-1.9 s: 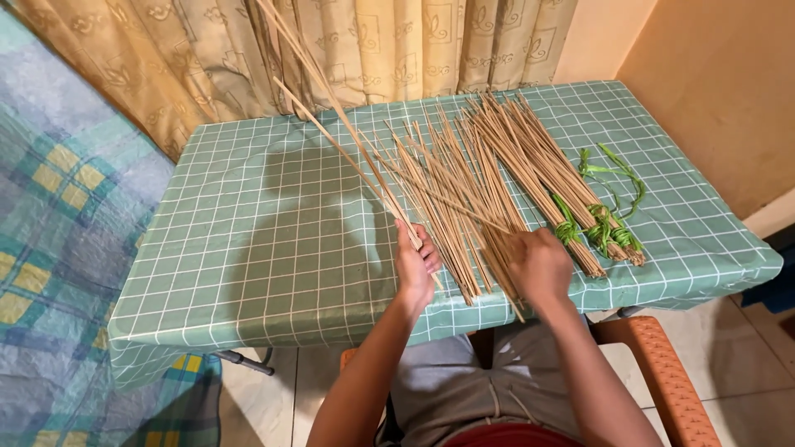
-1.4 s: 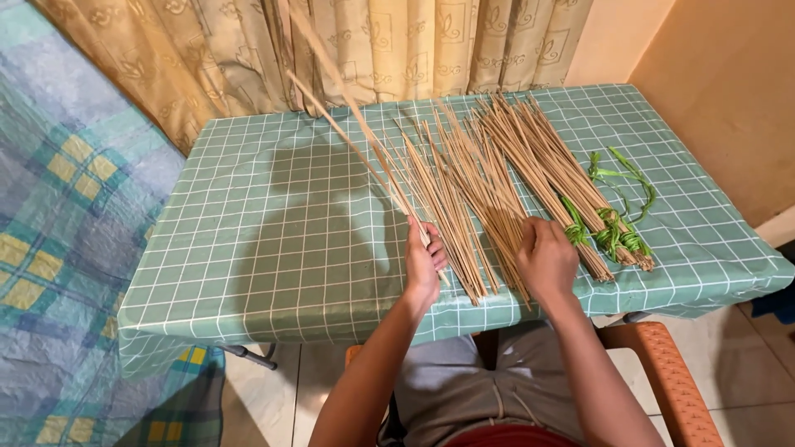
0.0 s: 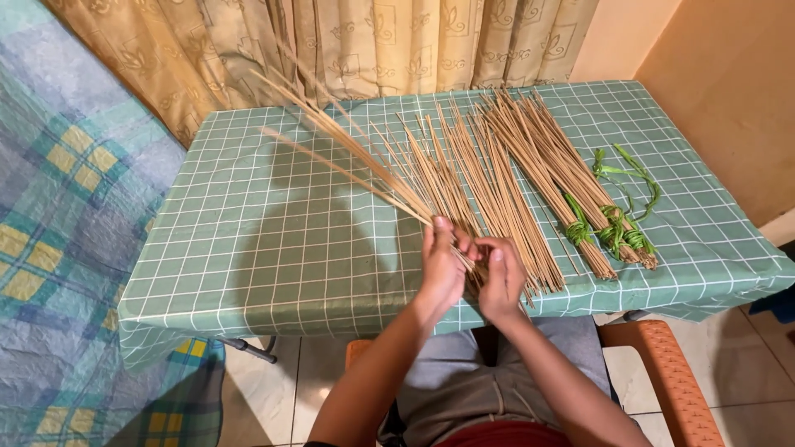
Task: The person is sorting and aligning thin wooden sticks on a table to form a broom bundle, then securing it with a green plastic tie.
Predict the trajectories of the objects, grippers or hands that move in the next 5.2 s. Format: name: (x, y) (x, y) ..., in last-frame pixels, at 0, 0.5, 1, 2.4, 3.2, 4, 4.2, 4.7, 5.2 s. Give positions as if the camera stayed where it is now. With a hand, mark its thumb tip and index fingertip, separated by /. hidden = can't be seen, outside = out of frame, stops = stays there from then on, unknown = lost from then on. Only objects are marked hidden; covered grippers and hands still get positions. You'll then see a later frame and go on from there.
gathered bunch of thin wooden sticks: (366, 168) (364, 154) (373, 144) (385, 162) (383, 139) (388, 134) (388, 136) (384, 140) (373, 143)
loose pile of thin wooden sticks: (487, 202) (480, 200) (481, 197) (488, 203) (494, 193) (496, 189) (495, 191) (504, 205) (504, 205)
left hand: (433, 217)/(449, 225) (395, 214)/(423, 224) (405, 215)/(433, 228) (433, 222)/(462, 238) (407, 214)/(436, 232) (411, 214)/(438, 234) (412, 215)/(438, 233) (424, 213)/(437, 230) (425, 208)/(444, 231)
right hand: (501, 252)/(477, 242) (487, 266)/(489, 251) (491, 267)/(496, 238) (473, 257)/(465, 254) (519, 241)/(518, 219) (519, 223)/(515, 218) (523, 223)/(517, 219) (564, 216)/(551, 211) (452, 278)/(451, 265)

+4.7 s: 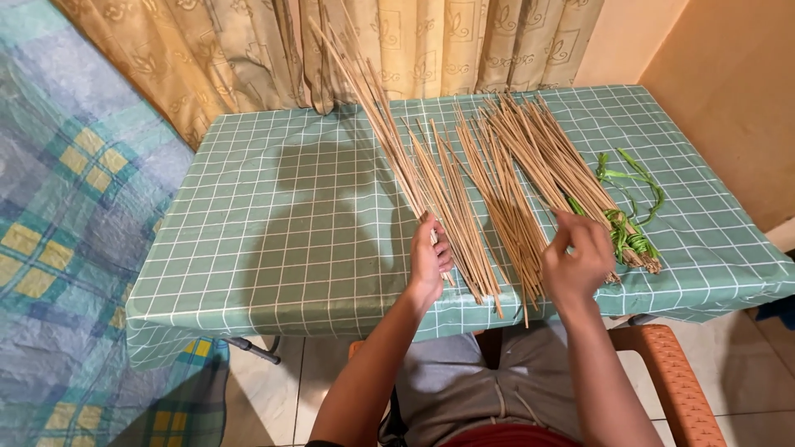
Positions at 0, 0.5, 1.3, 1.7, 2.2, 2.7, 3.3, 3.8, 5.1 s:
gathered bunch of thin wooden sticks: (388, 143) (377, 146) (383, 158) (374, 158) (388, 149) (387, 132) (385, 152) (380, 148) (386, 139)
left hand: (426, 215)/(439, 232) (428, 210)/(446, 232) (411, 224)/(447, 238) (406, 218)/(433, 235) (411, 217)/(441, 231) (442, 209)/(445, 233) (441, 216)/(458, 246) (396, 215)/(432, 232) (457, 205)/(458, 230)
right hand: (565, 219)/(553, 213) (454, 279)/(453, 266) (489, 256)/(475, 253) (506, 240)/(513, 234) (542, 212)/(540, 201) (465, 266)/(467, 257) (488, 266)/(469, 265) (470, 258)/(477, 244) (467, 263)/(465, 251)

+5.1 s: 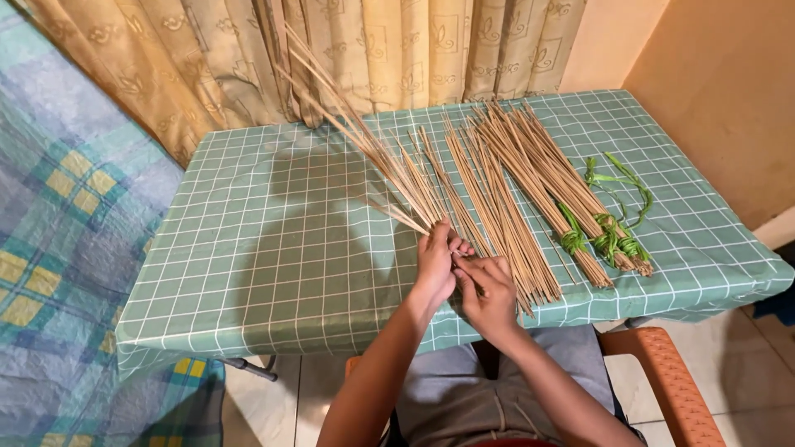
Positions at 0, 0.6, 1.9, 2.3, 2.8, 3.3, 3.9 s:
gathered bunch of thin wooden sticks: (374, 151) (395, 178) (400, 167) (407, 159) (349, 162) (354, 181) (401, 153)
left hand: (446, 214)/(449, 238) (412, 227)/(450, 238) (427, 229)/(449, 251) (448, 228)/(456, 245) (405, 220)/(431, 246) (412, 228)/(440, 251) (406, 221)/(436, 246)
right hand: (460, 271)/(457, 260) (510, 272)/(480, 266) (512, 255)/(516, 231) (464, 266)/(462, 261) (488, 263)/(476, 263) (494, 264)/(471, 266) (489, 256)/(495, 254)

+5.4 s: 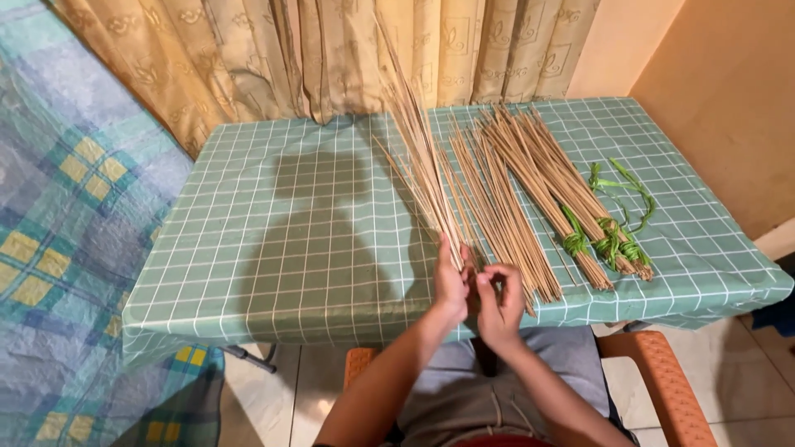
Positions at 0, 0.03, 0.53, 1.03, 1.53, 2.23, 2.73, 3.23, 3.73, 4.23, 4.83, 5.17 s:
gathered bunch of thin wooden sticks: (421, 161) (421, 163) (439, 195) (435, 194) (436, 182) (397, 183) (417, 174) (419, 174) (421, 161) (416, 184) (393, 169) (402, 164)
left hand: (440, 235)/(468, 259) (439, 233)/(466, 257) (448, 238)/(469, 259) (447, 238)/(466, 259) (462, 225)/(469, 250) (466, 236)/(469, 252) (416, 226)/(454, 245) (424, 223)/(455, 244) (464, 225)/(455, 242) (466, 228)/(476, 253) (398, 217)/(432, 233) (411, 216)/(440, 236)
right hand: (486, 276)/(485, 274) (481, 274)/(482, 272) (505, 271)/(507, 267) (515, 262)/(515, 234) (477, 245)/(478, 243) (478, 263)/(469, 258) (509, 264)/(518, 252) (540, 248)/(536, 226) (455, 280)/(456, 268) (470, 267)/(468, 258) (486, 272)/(488, 256) (504, 265)/(500, 237)

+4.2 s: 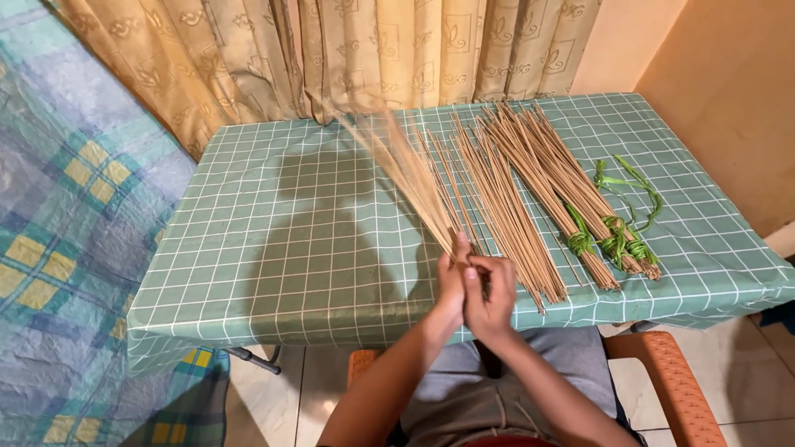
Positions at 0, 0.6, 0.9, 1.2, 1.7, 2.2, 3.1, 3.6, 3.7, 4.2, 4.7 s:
gathered bunch of thin wooden sticks: (416, 184) (393, 169) (402, 164) (408, 169) (409, 169) (410, 171) (406, 164) (376, 167) (364, 170) (384, 181) (403, 173)
left hand: (467, 228)/(478, 253) (398, 218)/(433, 233) (412, 216)/(441, 236) (422, 217)/(444, 236) (450, 219)/(454, 245) (443, 222)/(462, 252) (450, 219)/(448, 244) (424, 210)/(432, 236) (426, 210)/(426, 236) (456, 224)/(458, 256) (468, 231)/(465, 266)
right hand: (472, 267)/(470, 258) (489, 271)/(490, 255) (507, 265)/(502, 236) (512, 260)/(507, 228) (455, 285)/(458, 269) (486, 261)/(473, 256) (492, 264)/(488, 244) (474, 276)/(473, 274) (501, 279)/(482, 274) (505, 283)/(484, 262) (503, 271)/(478, 259)

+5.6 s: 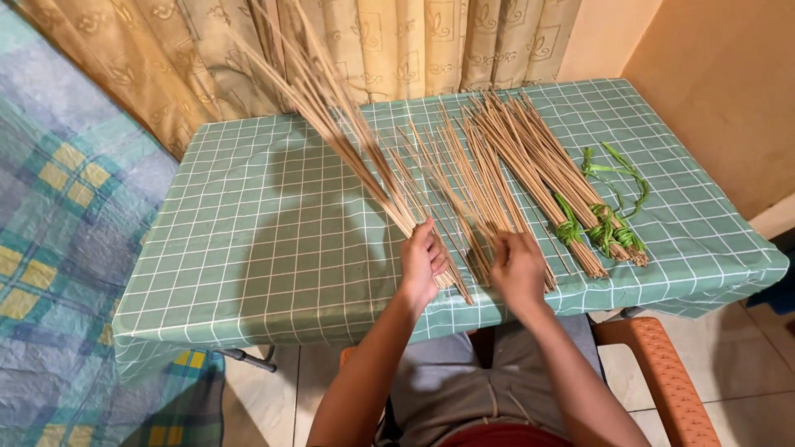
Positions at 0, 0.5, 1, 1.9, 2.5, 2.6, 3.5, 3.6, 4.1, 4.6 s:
gathered bunch of thin wooden sticks: (363, 161) (374, 152) (378, 151) (373, 160) (339, 185) (364, 191) (389, 163) (389, 164) (386, 168) (370, 173)
loose pile of thin wooden sticks: (489, 199) (494, 201) (498, 206) (498, 206) (498, 206) (498, 206) (489, 186) (487, 186) (490, 188) (501, 211)
left hand: (429, 219)/(422, 250) (438, 213)/(448, 234) (437, 212)/(440, 240) (443, 212)/(441, 236) (417, 214)/(432, 246) (457, 229)/(461, 263) (444, 228)/(436, 253) (441, 225)/(434, 256) (435, 229)/(430, 255) (437, 221)/(438, 247)
right hand: (499, 245)/(496, 242) (502, 247)/(497, 243) (450, 278)/(450, 268) (463, 276)/(463, 263) (511, 266)/(485, 254) (509, 265)/(478, 255) (510, 257)/(513, 257) (516, 253)/(515, 234) (517, 234)/(516, 208) (441, 278)/(433, 266)

